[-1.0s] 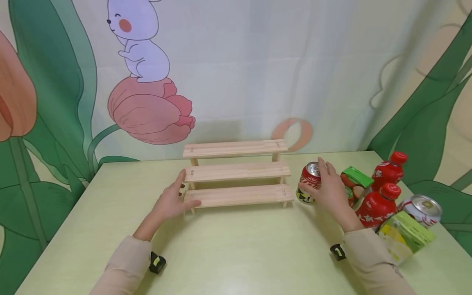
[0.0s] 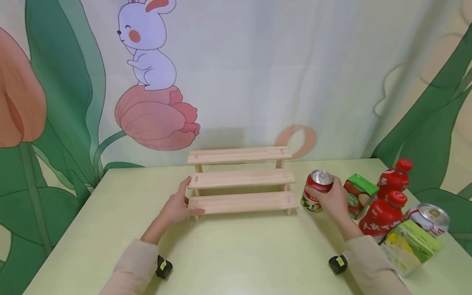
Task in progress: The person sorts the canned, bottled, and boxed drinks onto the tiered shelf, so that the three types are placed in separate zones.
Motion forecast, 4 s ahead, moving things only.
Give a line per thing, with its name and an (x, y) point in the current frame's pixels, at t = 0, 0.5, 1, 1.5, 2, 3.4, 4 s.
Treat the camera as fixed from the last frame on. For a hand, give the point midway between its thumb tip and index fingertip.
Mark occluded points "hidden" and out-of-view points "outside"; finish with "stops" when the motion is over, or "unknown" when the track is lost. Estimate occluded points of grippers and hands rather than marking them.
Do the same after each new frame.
red Coca-Cola can: (316, 190) (319, 188) (314, 180) (306, 173) (295, 163) (263, 149) (250, 145)
right hand: (312, 178) (314, 176) (309, 167) (301, 160) (289, 153) (259, 138) (245, 135)

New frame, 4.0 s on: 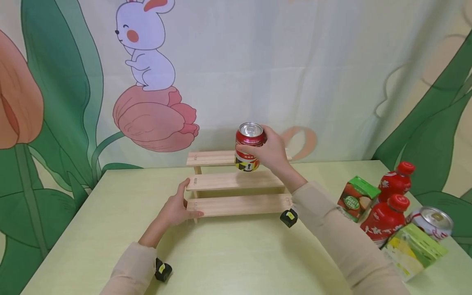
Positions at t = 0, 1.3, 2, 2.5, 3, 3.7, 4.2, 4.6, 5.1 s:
red Coca-Cola can: (249, 147) (223, 140) stops
right hand: (245, 136) (222, 131) (223, 129) (226, 134) (230, 139) (239, 150) (246, 160) (251, 168) (261, 175)

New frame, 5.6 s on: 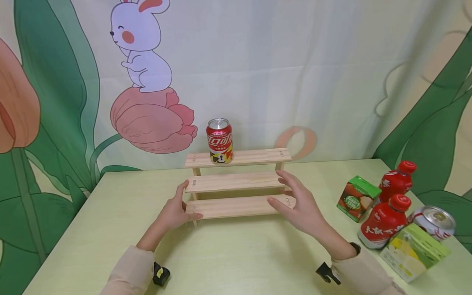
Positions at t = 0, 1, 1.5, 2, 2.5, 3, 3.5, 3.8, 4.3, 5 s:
right hand: (270, 182) (293, 195) (304, 196) (318, 196) (331, 195) (347, 194) (366, 191) (377, 190) (400, 189) (420, 195)

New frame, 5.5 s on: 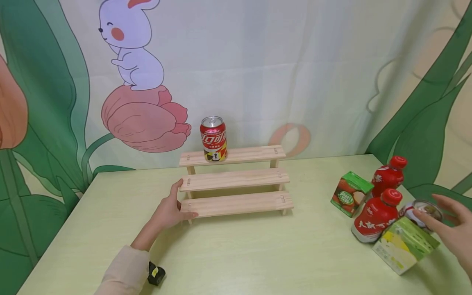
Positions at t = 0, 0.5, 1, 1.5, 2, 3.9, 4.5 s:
silver-white Coca-Cola can: (420, 216) (420, 216) (420, 217) (421, 216) (431, 214) hidden hidden
right hand: (413, 196) (412, 202) (408, 205) (405, 202) (416, 196) unknown

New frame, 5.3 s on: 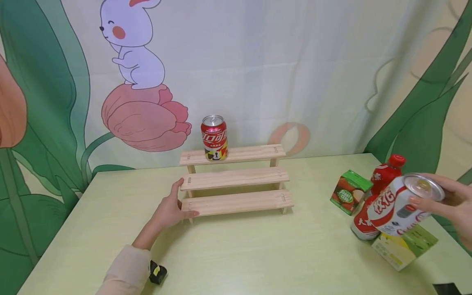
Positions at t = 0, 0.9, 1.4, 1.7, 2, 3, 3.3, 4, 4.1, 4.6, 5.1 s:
silver-white Coca-Cola can: (403, 205) (375, 200) (358, 196) (352, 191) (346, 187) (326, 175) (319, 173) (312, 166) (309, 164) (299, 158) (291, 153)
right hand: (399, 182) (370, 180) (351, 177) (345, 173) (340, 169) (322, 158) (317, 156) (308, 148) (305, 146) (295, 141) (287, 136)

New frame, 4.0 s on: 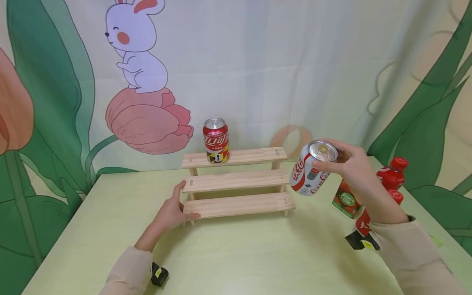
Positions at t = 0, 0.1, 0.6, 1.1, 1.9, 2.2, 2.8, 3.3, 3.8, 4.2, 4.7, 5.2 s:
silver-white Coca-Cola can: (313, 168) (310, 166) (300, 160) (292, 156) (281, 151) (278, 150) (271, 148) (266, 145) (261, 142) (258, 140) (254, 139) (251, 137)
right hand: (309, 150) (306, 149) (296, 143) (288, 139) (275, 137) (272, 136) (265, 134) (260, 132) (256, 129) (251, 128) (249, 125) (247, 124)

